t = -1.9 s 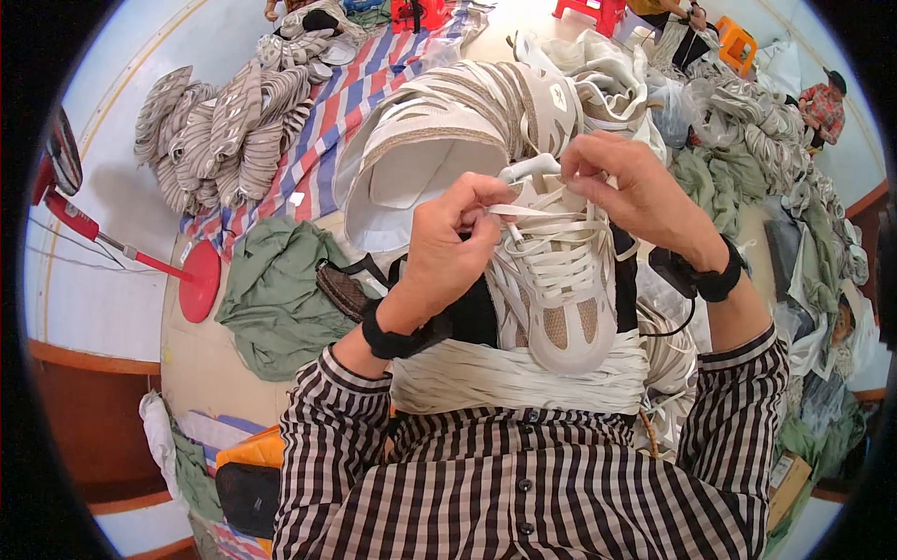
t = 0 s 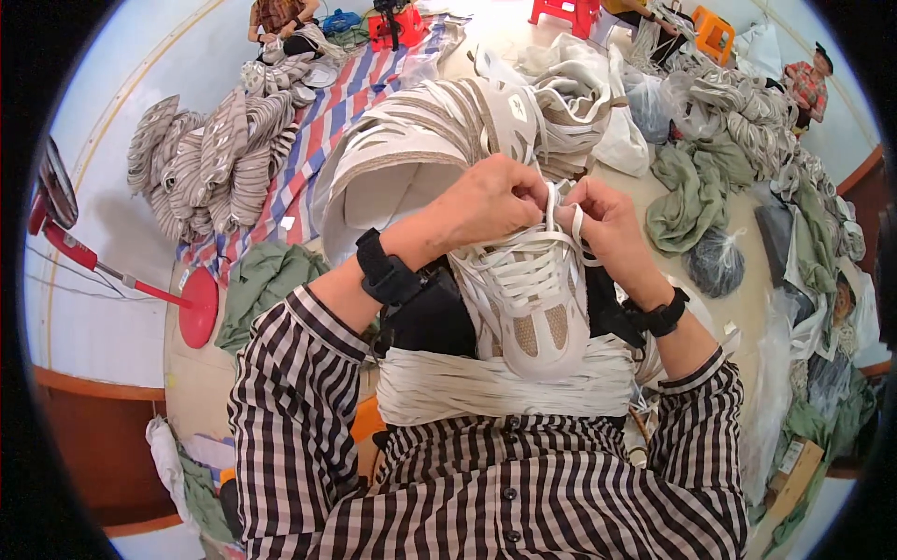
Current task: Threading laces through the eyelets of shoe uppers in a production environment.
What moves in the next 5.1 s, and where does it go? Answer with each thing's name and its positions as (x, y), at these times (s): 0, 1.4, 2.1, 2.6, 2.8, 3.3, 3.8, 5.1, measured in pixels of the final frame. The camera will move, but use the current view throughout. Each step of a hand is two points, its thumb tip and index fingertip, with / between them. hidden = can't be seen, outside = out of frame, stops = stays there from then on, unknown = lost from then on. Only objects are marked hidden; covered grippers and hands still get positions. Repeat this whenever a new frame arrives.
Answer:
white and beige shoe upper: (530, 284) (520, 276) (520, 278) (520, 274) (520, 274) (520, 274) (520, 274) (494, 276)
white shoelace: (533, 255) (512, 244) (516, 248) (518, 248) (516, 248) (521, 247) (514, 247) (457, 233)
left hand: (534, 212)/(535, 210) (379, 263)/(375, 234) (461, 240)/(462, 232) (463, 235)/(468, 241) (466, 280)/(470, 267) (458, 236)/(466, 232) (412, 247)/(415, 230) (402, 102)/(403, 105)
right hand: (559, 210)/(566, 215) (574, 214)/(572, 208) (531, 191)/(527, 181) (543, 176)/(544, 165) (558, 177)/(558, 162) (574, 171)/(571, 160) (588, 227)/(585, 211) (534, 234)/(518, 192)

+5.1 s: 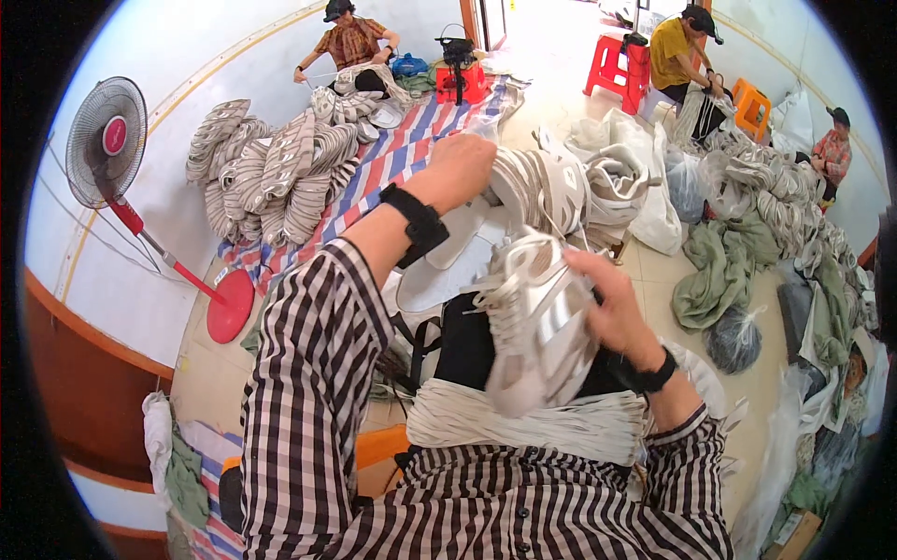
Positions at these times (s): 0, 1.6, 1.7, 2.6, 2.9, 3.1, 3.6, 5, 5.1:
white shoelace: hidden hidden hidden hidden hidden hidden hidden (438, 368) (417, 341)
left hand: (478, 164)/(478, 167) (465, 265)/(484, 242) (474, 280)/(499, 255) (449, 277)/(463, 259) (506, 283)/(514, 255) (509, 298)/(518, 263) (501, 310)/(506, 274) (141, 243)/(143, 218) (110, 227)/(110, 212)
right hand: (573, 294)/(565, 257) (551, 281)/(557, 242) (546, 281)/(553, 242) (579, 264)/(565, 252) (582, 264)/(566, 252) (580, 268)/(561, 256) (589, 251)/(589, 243) (738, 418)/(736, 411) (755, 389)/(756, 376)

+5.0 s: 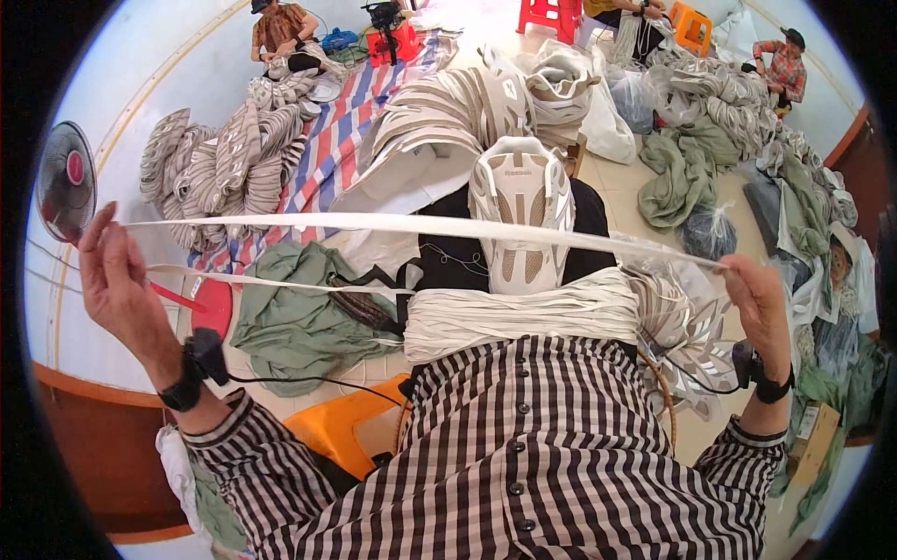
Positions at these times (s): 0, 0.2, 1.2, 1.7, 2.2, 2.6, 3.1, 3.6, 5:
white shoelace: (406, 223) (383, 206) (411, 311) (538, 243) (545, 241) (559, 217) (563, 235) (562, 244) (551, 242)
left hand: (112, 232)/(111, 210) (80, 244)/(78, 231) (154, 312)/(154, 307) (486, 232)/(482, 211) (497, 226)/(509, 207) (508, 213)/(510, 210) (502, 224)/(475, 232) (531, 244)/(530, 189) (533, 255)/(527, 197)
right hand: (727, 274)/(723, 269) (737, 249)/(734, 237) (719, 224)/(707, 208) (540, 238)/(533, 227) (550, 235)/(540, 223) (551, 200)/(554, 199) (558, 220)/(561, 217) (558, 224)/(558, 216) (555, 231)/(547, 215)

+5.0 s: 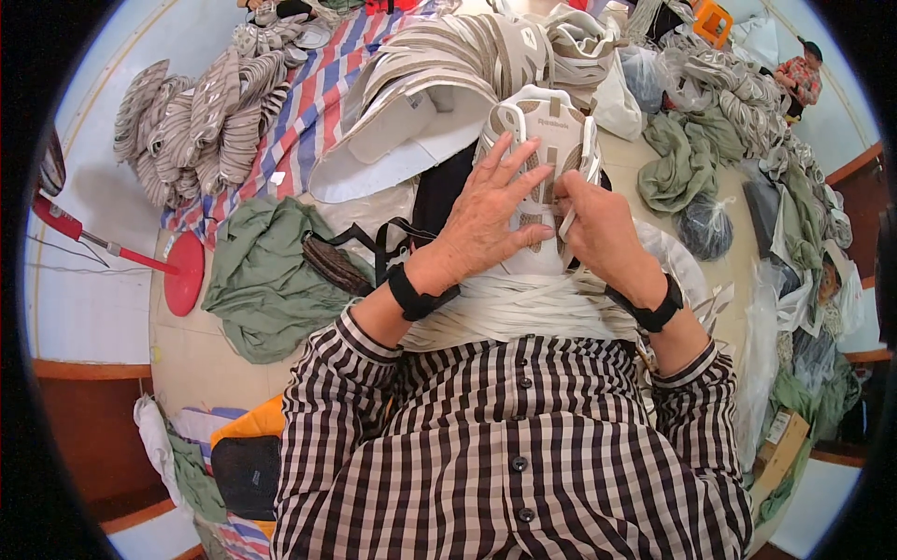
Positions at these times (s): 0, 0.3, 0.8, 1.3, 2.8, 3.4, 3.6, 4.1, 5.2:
white shoelace: (566, 223) (544, 223) (572, 220) (563, 221) (545, 199) (543, 199) (538, 200) (542, 200) (543, 190)
left hand: (545, 234)/(546, 168) (536, 229)/(545, 165) (511, 205)/(518, 182) (528, 200)/(526, 188) (273, 249)/(270, 244) (472, 220)/(468, 218) (461, 213)/(457, 216) (252, 243)/(249, 240) (250, 245)/(253, 242)
right hand: (572, 211)/(566, 192) (544, 212)/(541, 189) (562, 207)/(567, 200) (551, 200)/(553, 198) (831, 267)/(840, 255) (598, 231)/(598, 217) (600, 230)/(602, 225) (731, 251)/(730, 251) (789, 240)/(791, 224)

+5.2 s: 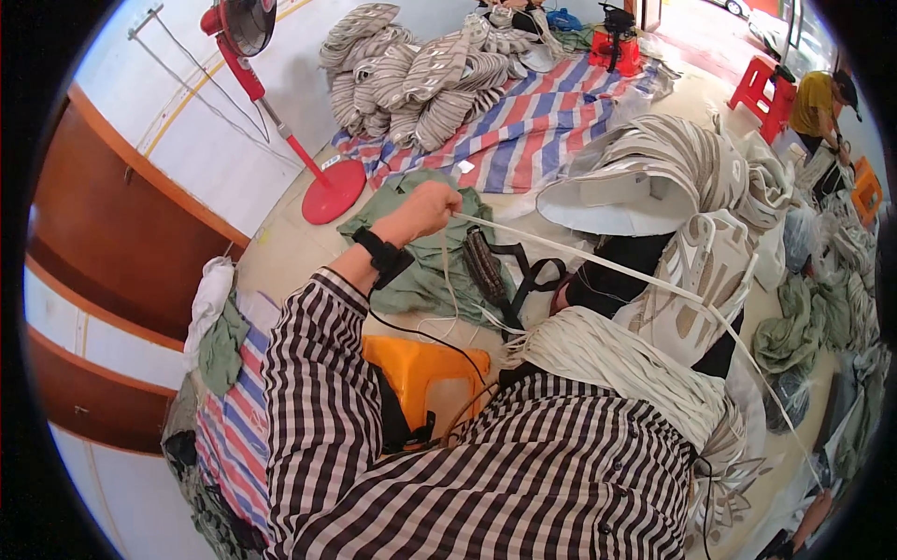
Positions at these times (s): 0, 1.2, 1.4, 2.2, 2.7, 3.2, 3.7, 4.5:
white shoelace: (697, 298) (706, 304) (717, 310) (702, 304) (675, 299) (682, 300) (702, 304) (696, 304)
left hand: (449, 208)/(453, 208) (293, 187)/(293, 180) (286, 190)/(279, 178) (319, 159)/(314, 152) (214, 243)/(214, 245) (229, 193)/(231, 188) (636, 272)/(650, 265) (676, 290)/(690, 280)

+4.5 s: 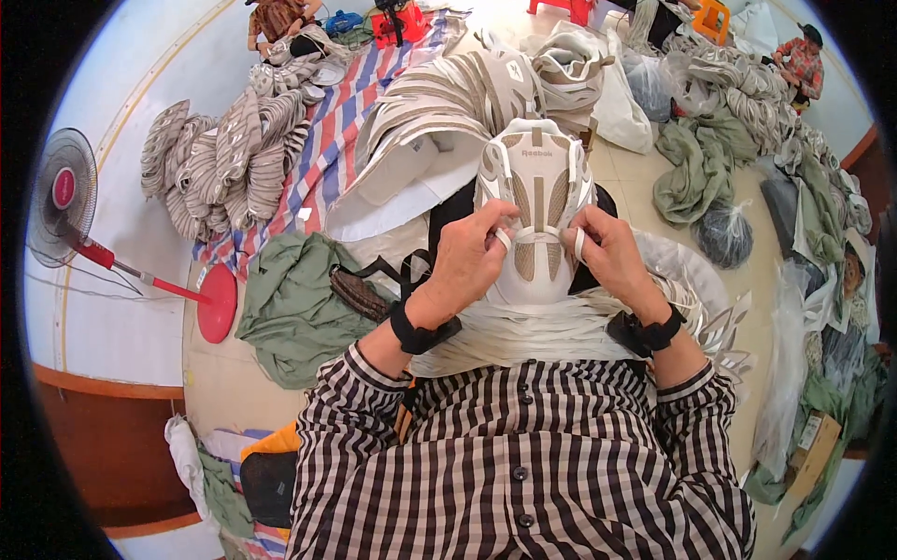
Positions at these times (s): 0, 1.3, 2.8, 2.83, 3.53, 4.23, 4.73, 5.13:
white shoelace: (537, 231) (536, 246) (566, 254) (565, 255) (595, 260) (559, 247) (547, 239) (547, 237)
left hand: (504, 232)/(512, 213) (498, 240)/(509, 229) (538, 238)/(533, 239) (540, 239)/(534, 240) (552, 250)/(547, 248) (532, 247)/(521, 245) (511, 220)/(501, 226) (527, 202)/(517, 203)
right hand: (568, 234)/(577, 238) (572, 249)/(566, 233) (581, 232)/(582, 230) (581, 232)/(582, 231) (588, 243)/(600, 236) (553, 184)/(559, 195) (542, 175)/(544, 180) (543, 176)/(541, 181)

